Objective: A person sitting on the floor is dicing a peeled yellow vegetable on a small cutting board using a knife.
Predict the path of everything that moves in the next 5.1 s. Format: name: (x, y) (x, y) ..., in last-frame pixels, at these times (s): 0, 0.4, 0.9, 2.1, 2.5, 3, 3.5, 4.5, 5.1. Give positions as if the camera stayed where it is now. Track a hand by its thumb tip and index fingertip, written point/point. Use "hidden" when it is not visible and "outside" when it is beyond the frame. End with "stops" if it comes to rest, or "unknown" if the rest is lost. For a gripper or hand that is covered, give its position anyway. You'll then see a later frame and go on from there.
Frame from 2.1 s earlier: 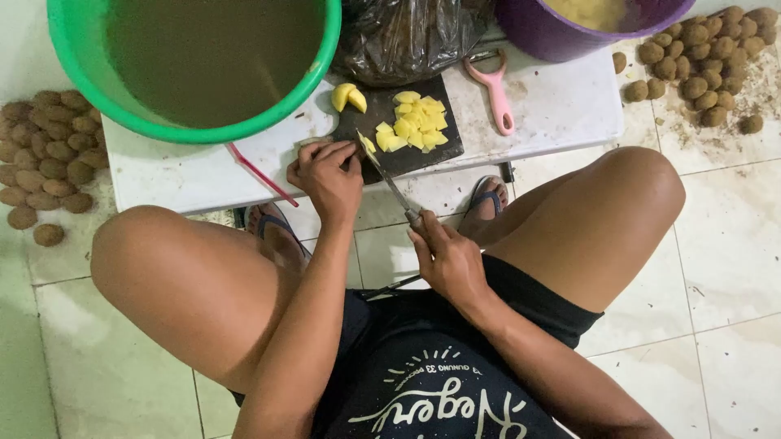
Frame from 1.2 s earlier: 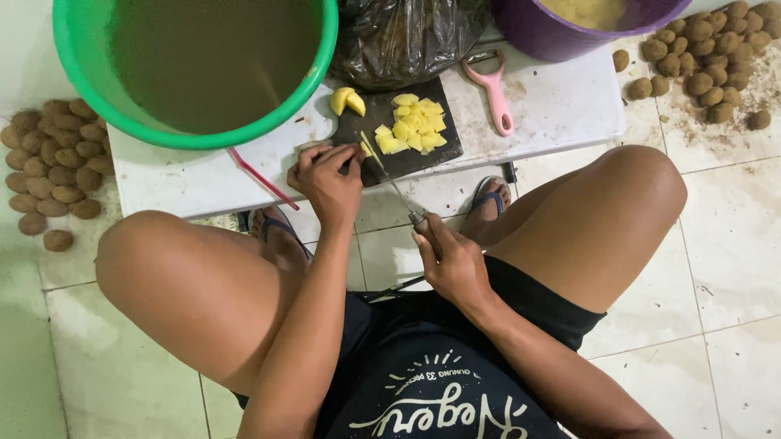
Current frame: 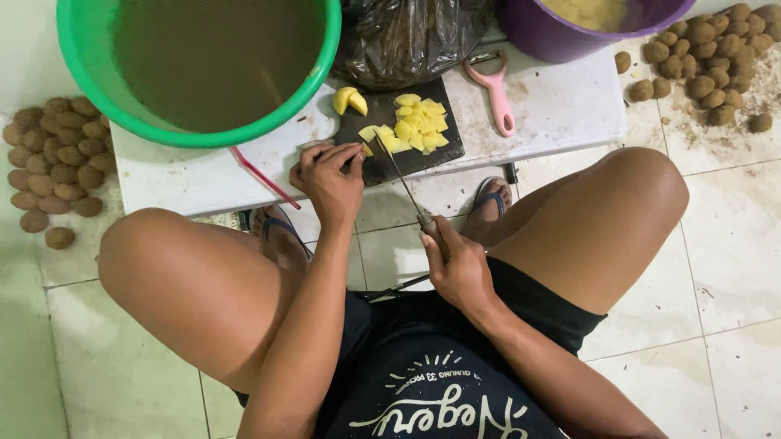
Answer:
kitchen knife: (411, 199) (399, 200) (395, 191) (399, 197) (395, 192) (402, 199) (405, 200) (397, 194) (406, 201)
right hand: (426, 236)/(434, 213) (415, 236)/(420, 211) (407, 226)/(416, 202) (417, 235)/(421, 211) (411, 233)/(418, 209) (418, 241)/(427, 219) (422, 239)/(427, 213) (408, 229)/(416, 204) (422, 242)/(430, 218)

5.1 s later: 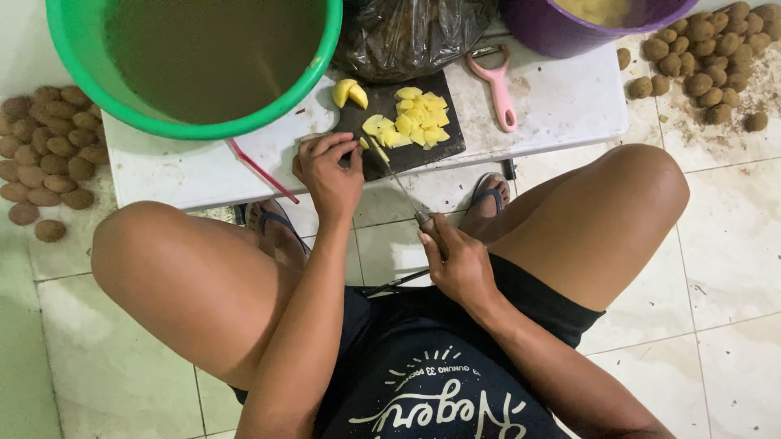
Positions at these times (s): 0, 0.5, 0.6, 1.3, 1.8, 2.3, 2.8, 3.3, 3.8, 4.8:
kitchen knife: (406, 196) (400, 200) (399, 198) (399, 197) (408, 207) (415, 183) (451, 176) (480, 173) (458, 180) (433, 187)
peeled potato wedge: (359, 95) (359, 95) (359, 95) (359, 95) (359, 95) (359, 95) (359, 95) (359, 95) (365, 109) (363, 133)
left hand: (358, 150)/(359, 146) (357, 151)/(358, 145) (357, 151)/(357, 145) (356, 148)/(357, 145) (352, 150)/(360, 137) (348, 152)/(358, 139) (429, 165)/(428, 147) (432, 147)/(428, 122) (376, 129)/(368, 105) (360, 143)/(359, 125)
right hand: (423, 237)/(431, 213) (419, 235)/(425, 210) (416, 233)/(422, 210) (413, 233)/(422, 209) (426, 243)/(431, 221) (424, 219)/(432, 200) (455, 209)/(471, 184) (497, 218)/(509, 189) (470, 227)/(485, 196) (450, 229)/(462, 202)

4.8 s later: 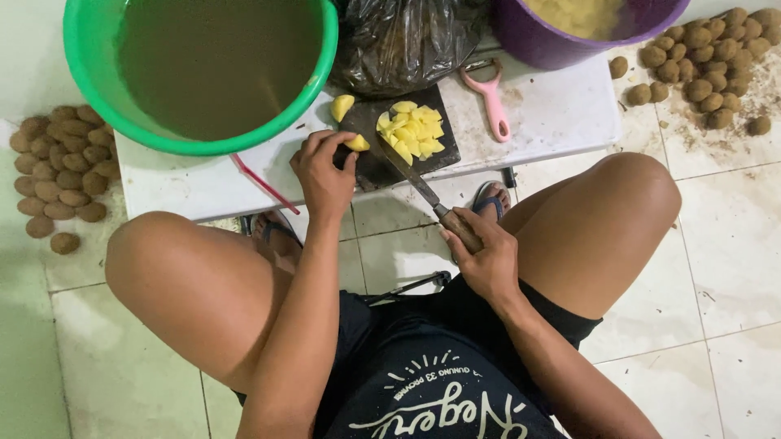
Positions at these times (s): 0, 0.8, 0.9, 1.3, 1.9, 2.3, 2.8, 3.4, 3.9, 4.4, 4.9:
kitchen knife: (427, 194) (421, 197) (421, 197) (418, 199) (416, 199) (416, 200) (411, 202) stops
left hand: (356, 152)/(354, 135) (364, 159)/(354, 145) (362, 159)/(353, 144) (357, 160)/(358, 142) (347, 168)/(350, 148) (353, 155)/(351, 144) (346, 150)/(342, 128) (356, 152)/(355, 131) (345, 145)/(345, 124) (352, 147)/(350, 128) (356, 150)/(350, 133)
right hand: (444, 234)/(455, 208) (435, 232)/(445, 209) (436, 232)/(445, 208) (433, 231)/(441, 210) (431, 231)/(439, 210) (431, 232)/(439, 211) (426, 237)/(436, 216) (420, 242)/(429, 221) (426, 242)/(433, 222) (427, 235)/(433, 216) (421, 236)/(428, 215)

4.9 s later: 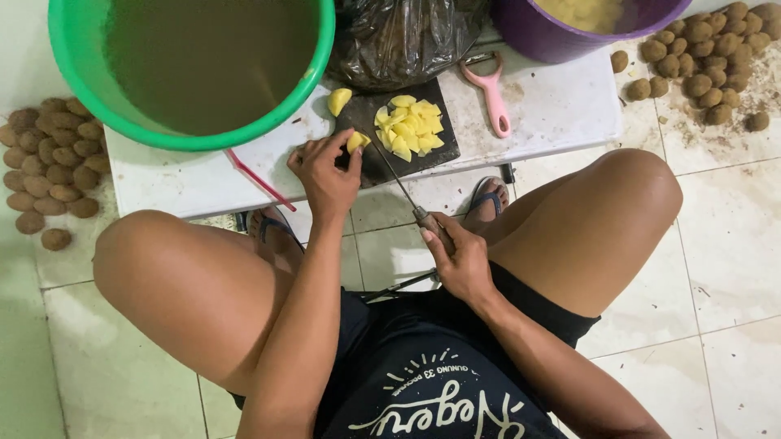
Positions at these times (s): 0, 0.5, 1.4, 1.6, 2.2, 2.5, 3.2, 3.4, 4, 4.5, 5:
kitchen knife: (409, 199) (409, 198) (393, 201) (394, 201) (401, 202) (400, 202) (397, 199) (398, 199) (401, 201) (400, 201) (396, 195)
right hand: (426, 234)/(432, 213) (426, 233)/(432, 214) (406, 239)/(412, 214) (409, 238)/(413, 214) (415, 235)/(420, 211) (414, 236)/(419, 213) (414, 236)/(417, 215) (414, 236)/(418, 214) (414, 239)/(418, 214) (414, 236)/(418, 212) (408, 230)/(412, 207)

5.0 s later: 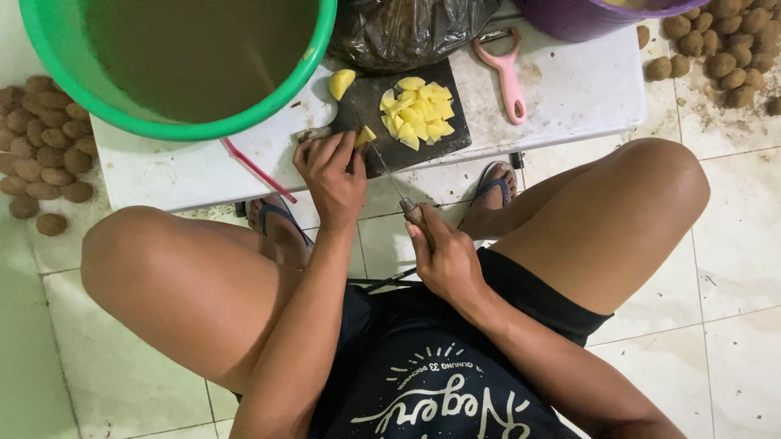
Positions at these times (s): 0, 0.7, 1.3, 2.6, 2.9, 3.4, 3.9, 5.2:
kitchen knife: (398, 189) (397, 186) (423, 205) (401, 197) (400, 196) (395, 181) (416, 201) (402, 195)
right hand: (410, 226)/(415, 201) (405, 216)/(416, 195) (454, 232)/(439, 244) (412, 235)/(421, 212) (411, 232)/(419, 208) (403, 214)/(412, 192) (429, 238)/(438, 218) (417, 230)/(424, 208)

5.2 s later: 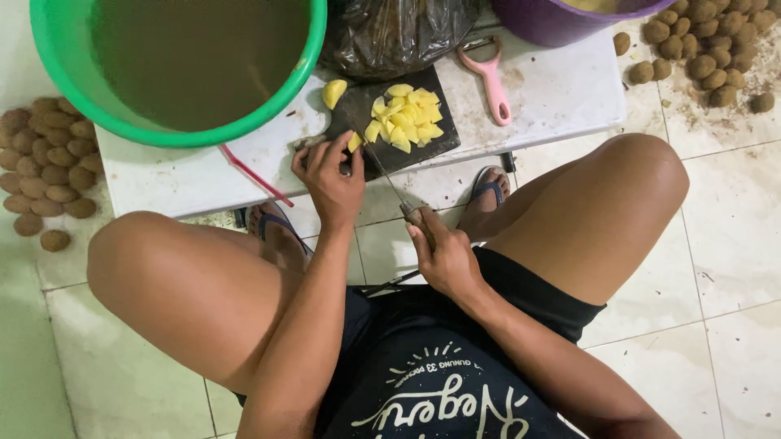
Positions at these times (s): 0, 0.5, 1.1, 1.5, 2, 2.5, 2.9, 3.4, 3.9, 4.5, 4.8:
left hand: (356, 148)/(352, 133) (355, 145)/(350, 132) (357, 144)/(350, 125) (356, 142)/(350, 127) (360, 146)/(357, 129) (357, 144)/(352, 123) (343, 134)/(339, 115) (358, 138)/(354, 127) (344, 145)/(354, 132) stops

